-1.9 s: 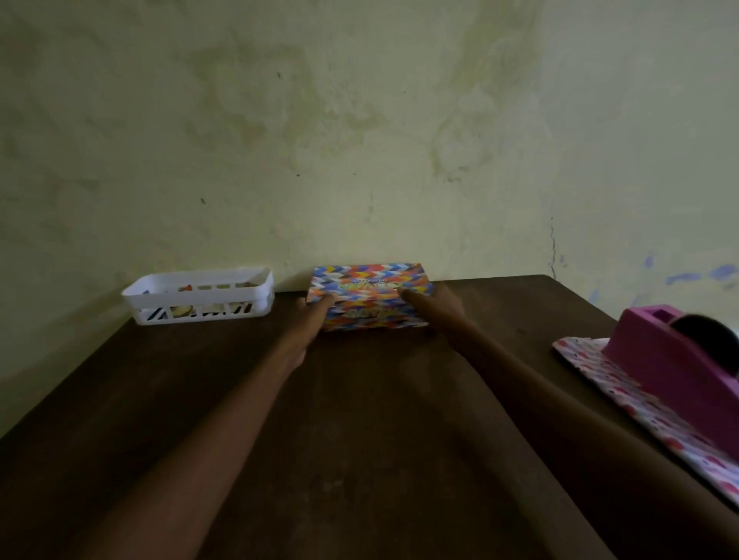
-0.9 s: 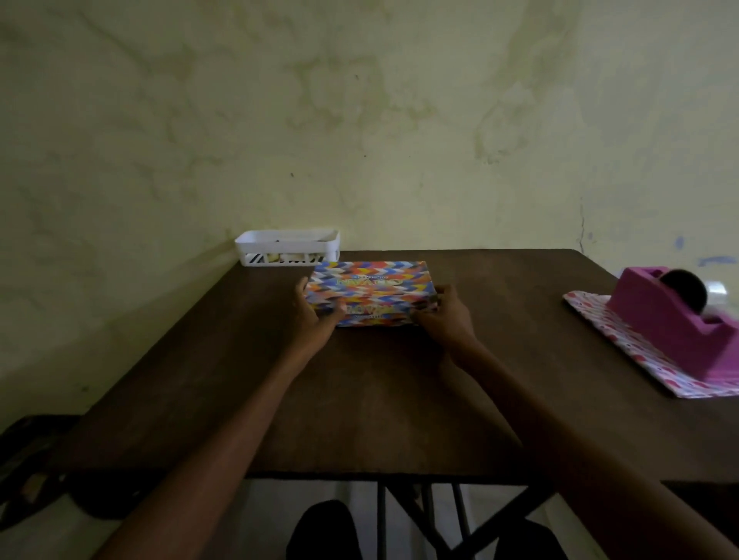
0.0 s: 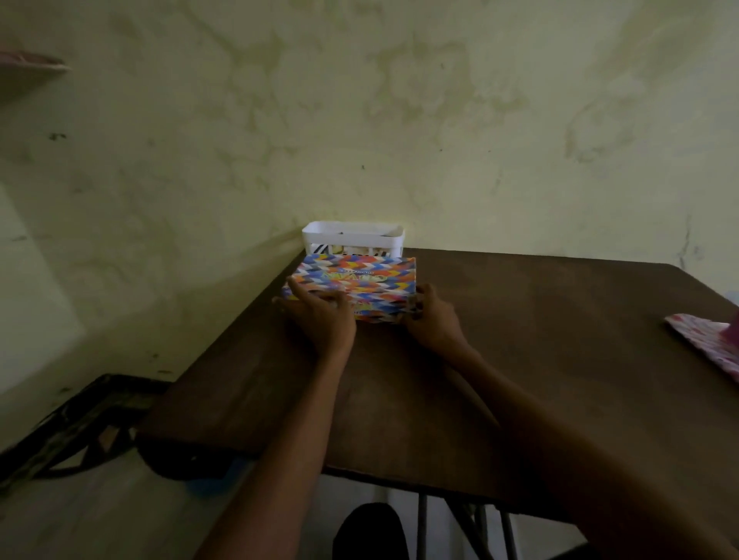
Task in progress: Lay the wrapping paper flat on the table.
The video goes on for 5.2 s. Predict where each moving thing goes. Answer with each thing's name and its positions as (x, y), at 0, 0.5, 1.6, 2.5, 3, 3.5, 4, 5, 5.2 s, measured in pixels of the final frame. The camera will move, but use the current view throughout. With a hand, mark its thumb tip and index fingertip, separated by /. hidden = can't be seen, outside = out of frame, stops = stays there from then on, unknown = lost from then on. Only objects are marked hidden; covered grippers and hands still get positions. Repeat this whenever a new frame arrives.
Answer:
multicolored patterned box: (356, 288) (336, 283) stops
heart-patterned wrapping paper: (707, 339) (707, 339) outside (722, 327) (735, 343) (708, 346) (640, 324) (529, 326) (537, 328)
pink tape dispenser: (732, 333) (732, 333) outside outside outside outside outside stops
left hand: (338, 289)/(288, 278) (484, 335)/(483, 316) outside/(711, 333) (659, 317)/(643, 281) (672, 331)/(654, 294) (647, 329)/(635, 294) (581, 316)/(563, 279) (573, 352)/(570, 347) (559, 338)/(555, 338)
right hand: (403, 317)/(415, 286) (509, 333)/(505, 330) outside outside outside outside (717, 356)/(702, 359) (608, 341)/(585, 349) (601, 363)/(585, 358)

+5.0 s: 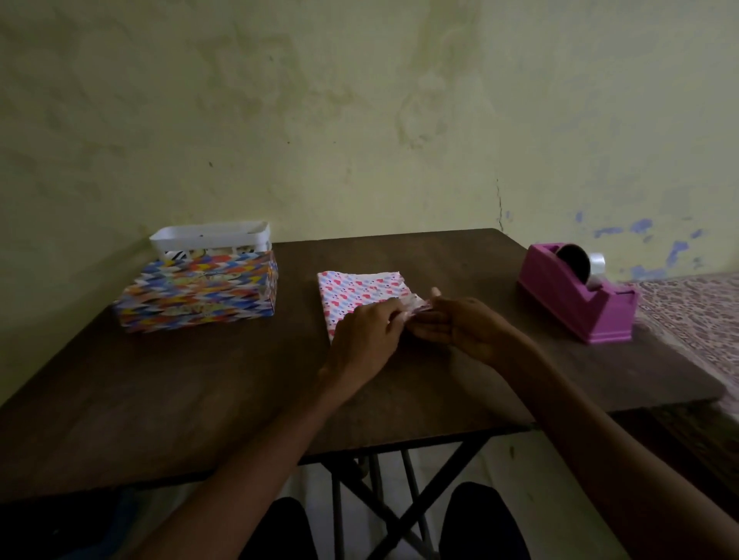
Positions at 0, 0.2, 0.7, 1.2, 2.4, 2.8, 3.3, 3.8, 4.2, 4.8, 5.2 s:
heart-patterned wrapping paper: (364, 294) (370, 295) (383, 316) (377, 300) (391, 301) (397, 285) (384, 298) (382, 296) (384, 290) (384, 337) (405, 371)
left hand: (403, 310)/(403, 306) (392, 300)/(392, 301) (350, 301)/(365, 276) (313, 315)/(299, 297) (331, 288)/(329, 279) (339, 260)/(341, 254) (355, 285)/(360, 278) (369, 292)/(366, 279) (335, 221)/(343, 236) (379, 286)/(351, 308) (388, 312)/(378, 327)
right hand: (428, 295)/(416, 306) (427, 314)/(417, 313) (426, 324)/(421, 309) (465, 315)/(470, 306) (407, 320)/(416, 304) (405, 319)/(419, 299) (425, 271)/(420, 288) (417, 297)/(423, 294) (417, 282)/(422, 269) (481, 296)/(492, 279) (427, 280)/(418, 283)

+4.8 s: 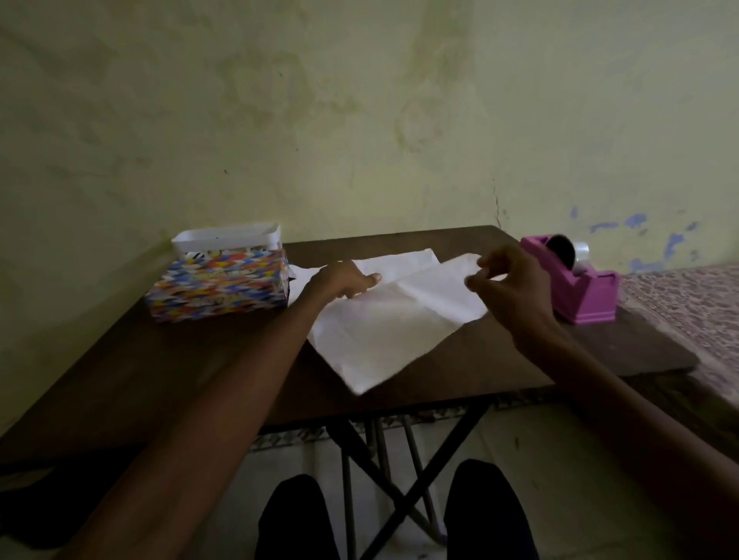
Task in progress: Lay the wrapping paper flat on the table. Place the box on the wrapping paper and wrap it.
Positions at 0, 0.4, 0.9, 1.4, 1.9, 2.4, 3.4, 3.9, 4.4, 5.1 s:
multicolored patterned box: (222, 284) (222, 284) (222, 284) (222, 284) (222, 284) (218, 283) (306, 238) (367, 249) (367, 236) (373, 262)
heart-patterned wrapping paper: (385, 309) (403, 339) (387, 327) (380, 312) (379, 312) (367, 313) stops
left hand: (382, 276)/(356, 297) (390, 297)/(381, 313) (375, 303)/(365, 291) (369, 296)/(350, 276) (363, 295)/(343, 278) (258, 254)/(247, 245) (264, 236)/(241, 240) (333, 255)/(319, 254) (323, 255)/(312, 235) (301, 262)/(315, 255)
right hand: (470, 278)/(480, 262) (423, 266)/(416, 270) (394, 308)/(405, 288) (387, 299)/(398, 275) (389, 300)/(398, 283) (304, 277)/(318, 286) (347, 226)/(361, 234) (404, 247)/(408, 252) (403, 254)/(402, 233) (415, 230)/(409, 234)

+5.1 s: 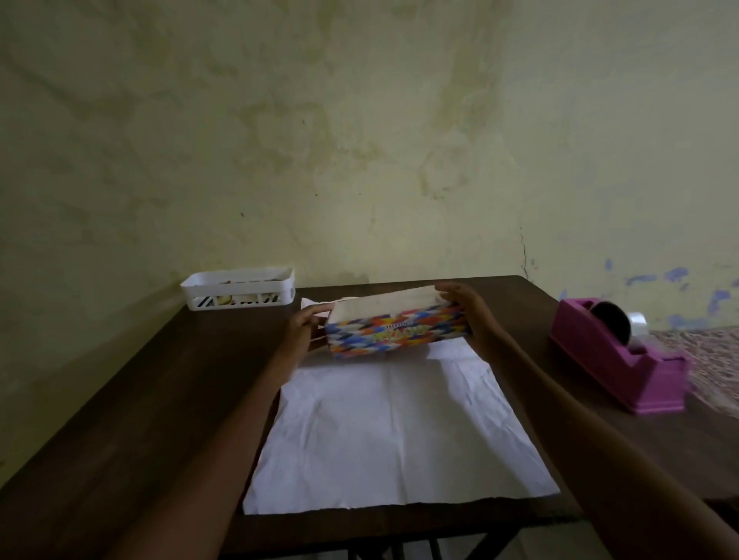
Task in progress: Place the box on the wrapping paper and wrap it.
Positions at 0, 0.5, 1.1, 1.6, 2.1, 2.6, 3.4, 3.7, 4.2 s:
multicolored patterned box: (394, 322) (392, 339) (388, 338) (387, 339) (387, 338) (390, 344) stops
left hand: (315, 319)/(331, 311) (333, 327)/(332, 319) (354, 296)/(352, 288) (362, 290)/(358, 284) (349, 297)/(350, 298) (355, 313)/(359, 314) (351, 309)/(357, 315) (350, 312)/(358, 316) (344, 319)/(351, 313)
right hand: (443, 290)/(435, 292) (440, 323)/(429, 313) (386, 324)/(390, 299) (386, 324)/(390, 299) (395, 315)/(403, 306) (420, 310)/(421, 308) (410, 314)/(403, 303) (408, 315)/(405, 300) (431, 323)/(422, 312)

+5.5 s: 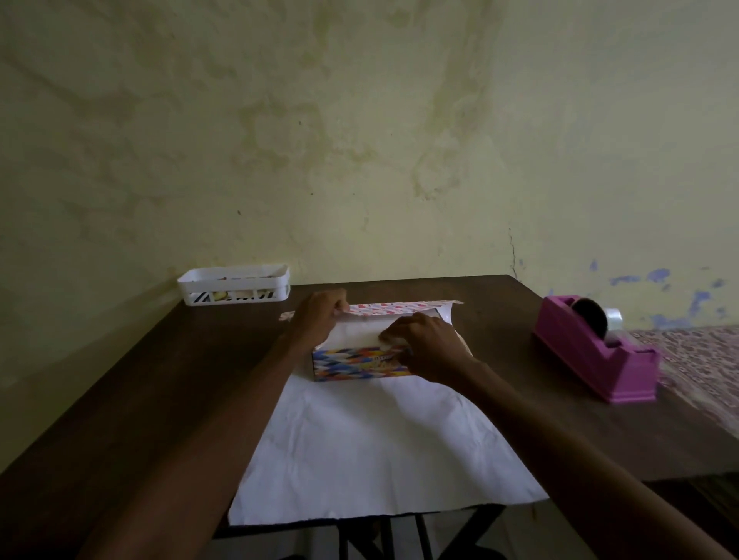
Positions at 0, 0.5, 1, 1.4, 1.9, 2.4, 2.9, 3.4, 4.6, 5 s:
left hand: (329, 316)/(342, 316) (331, 325)/(343, 323) (342, 323)/(339, 311) (371, 319)/(370, 313) (404, 332)/(378, 316) (397, 329)/(370, 314) (384, 328)/(370, 319) (377, 322)/(370, 313) (355, 310)/(358, 308) (353, 303)/(355, 303)
right hand: (393, 356)/(382, 332) (398, 350)/(392, 318) (401, 357)/(398, 317) (394, 343)/(403, 314) (440, 320)/(438, 326) (424, 327)/(436, 319) (399, 353)/(421, 319) (395, 366)/(403, 323) (397, 365)/(435, 316) (404, 346)/(425, 324)

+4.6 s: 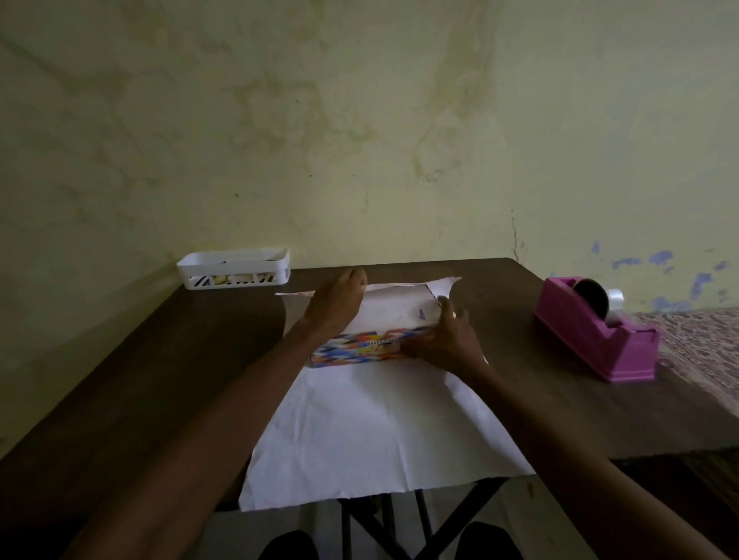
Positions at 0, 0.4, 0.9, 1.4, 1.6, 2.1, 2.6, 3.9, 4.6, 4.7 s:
multicolored patterned box: (376, 330) (376, 320) (379, 329) (389, 336) (394, 337) (402, 337) (408, 334) (402, 334) stops
heart-patterned wrapping paper: (378, 386) (377, 382) (379, 382) (383, 383) (387, 383) (398, 383) (406, 375) stops
left hand: (355, 291)/(359, 290) (354, 285)/(356, 285) (351, 264)/(353, 268) (364, 303)/(374, 302) (367, 318)/(375, 311) (380, 330)/(377, 310) (376, 319)/(376, 301) (402, 330)/(385, 302) (384, 307)/(373, 308) (390, 312)/(373, 307)
right hand: (398, 346)/(435, 297) (405, 327)/(425, 305) (431, 311)/(432, 318) (437, 316)/(441, 322) (438, 313)/(445, 319) (437, 329)/(450, 320) (448, 316)/(455, 321) (426, 344)/(422, 316) (418, 350)/(424, 328) (418, 348)/(424, 328)

